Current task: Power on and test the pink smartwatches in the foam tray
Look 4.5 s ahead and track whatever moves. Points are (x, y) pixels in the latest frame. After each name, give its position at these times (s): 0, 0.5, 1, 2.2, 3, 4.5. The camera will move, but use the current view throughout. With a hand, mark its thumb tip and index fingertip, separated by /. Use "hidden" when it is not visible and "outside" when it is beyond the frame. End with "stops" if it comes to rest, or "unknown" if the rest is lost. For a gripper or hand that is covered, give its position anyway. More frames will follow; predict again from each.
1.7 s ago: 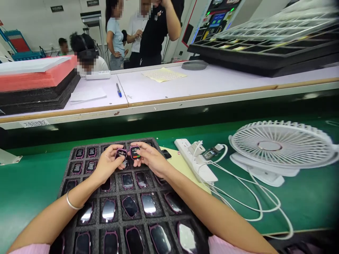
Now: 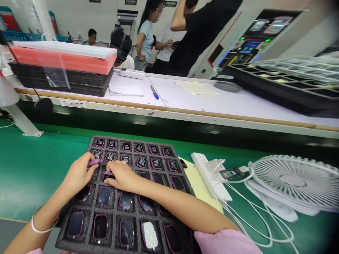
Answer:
pink smartwatch: (94, 164) (138, 143) (135, 152) stops
pink smartwatch: (109, 176) (148, 150) (149, 156) (152, 156) stops
left hand: (98, 164)/(95, 164) (146, 149)/(142, 141) (141, 156)/(139, 149) (140, 158)/(141, 147) stops
right hand: (106, 184)/(108, 176) (148, 150)/(140, 145) (150, 159)/(141, 150) (156, 159)/(146, 148) stops

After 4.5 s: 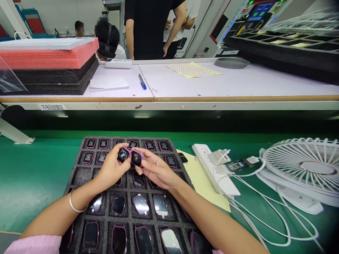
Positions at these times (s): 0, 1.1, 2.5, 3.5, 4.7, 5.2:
pink smartwatch: (123, 155) (127, 151) (129, 154) (131, 156) (129, 153) (127, 161)
pink smartwatch: (136, 158) (142, 152) (140, 155) (142, 156) (140, 154) (144, 171)
left hand: (129, 159)/(128, 146) (129, 152)/(127, 142) (132, 156)/(130, 148) stops
right hand: (142, 161)/(133, 149) (144, 151)/(139, 146) (138, 158)/(136, 148) (139, 155)/(137, 150) (138, 158)/(136, 147) (144, 187)/(139, 158)

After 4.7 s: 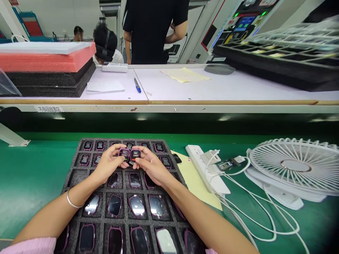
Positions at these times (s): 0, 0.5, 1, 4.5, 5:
pink smartwatch: (124, 155) (122, 161) (115, 179) hidden (122, 147)
pink smartwatch: (136, 155) (137, 170) (173, 178) hidden (136, 146)
right hand: (134, 159)/(132, 148) (138, 186)/(133, 158) (179, 197)/(163, 158) unknown

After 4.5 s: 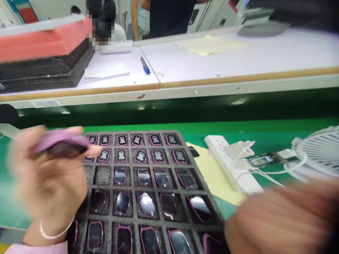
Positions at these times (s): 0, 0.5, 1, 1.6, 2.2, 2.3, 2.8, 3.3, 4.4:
pink smartwatch: hidden (127, 143) (133, 146) (131, 144) (129, 144) (129, 145) (126, 112) hidden hidden
pink smartwatch: hidden (144, 141) (149, 144) (145, 143) (144, 144) (144, 143) (148, 110) hidden hidden

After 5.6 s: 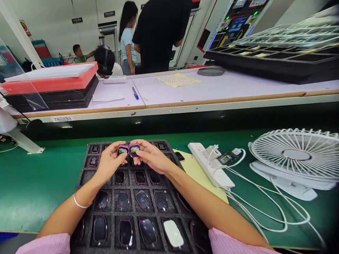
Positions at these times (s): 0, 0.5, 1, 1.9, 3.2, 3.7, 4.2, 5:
pink smartwatch: (123, 151) (125, 154) (124, 152) (124, 153) (123, 155) (125, 157) (122, 155) (90, 179)
pink smartwatch: (135, 150) (136, 153) (134, 153) (136, 153) hidden hidden (144, 144) (105, 178)
left hand: (129, 154)/(125, 143) (128, 156)/(126, 147) (125, 154)/(123, 146) (123, 151)/(123, 148) (121, 153)/(124, 149) (125, 155)/(127, 151) (122, 152)/(124, 148) (93, 184)/(94, 170)

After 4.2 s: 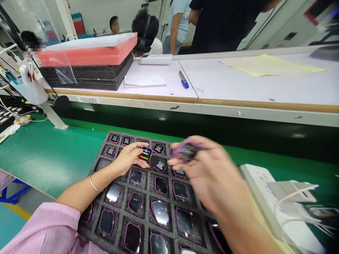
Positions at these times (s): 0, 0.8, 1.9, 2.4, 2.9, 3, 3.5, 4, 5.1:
pink smartwatch: (145, 153) (105, 167) stops
pink smartwatch: (185, 151) (120, 171) (118, 176) hidden hidden hidden hidden hidden hidden
pink smartwatch: (137, 176) hidden (155, 154) (142, 150) (143, 153) stops
pink smartwatch: (161, 185) hidden (157, 178) (155, 158) (156, 161) (157, 160) (160, 160) (161, 161) (164, 159)
left hand: (146, 150)/(148, 145) (106, 173)/(110, 158) (160, 157)/(155, 151) (150, 154)/(148, 145) (149, 158)/(148, 146) (149, 158)/(149, 146) (150, 157)/(150, 147) (152, 158)/(152, 147) (153, 159)/(152, 147)
right hand: (179, 153)/(172, 149) (121, 179)/(117, 165) (153, 179)/(153, 180) (157, 162)/(152, 148) (161, 164)/(154, 151) (163, 163)/(154, 151) (166, 164)/(154, 150) (168, 165)/(154, 151) (171, 164)/(160, 149)

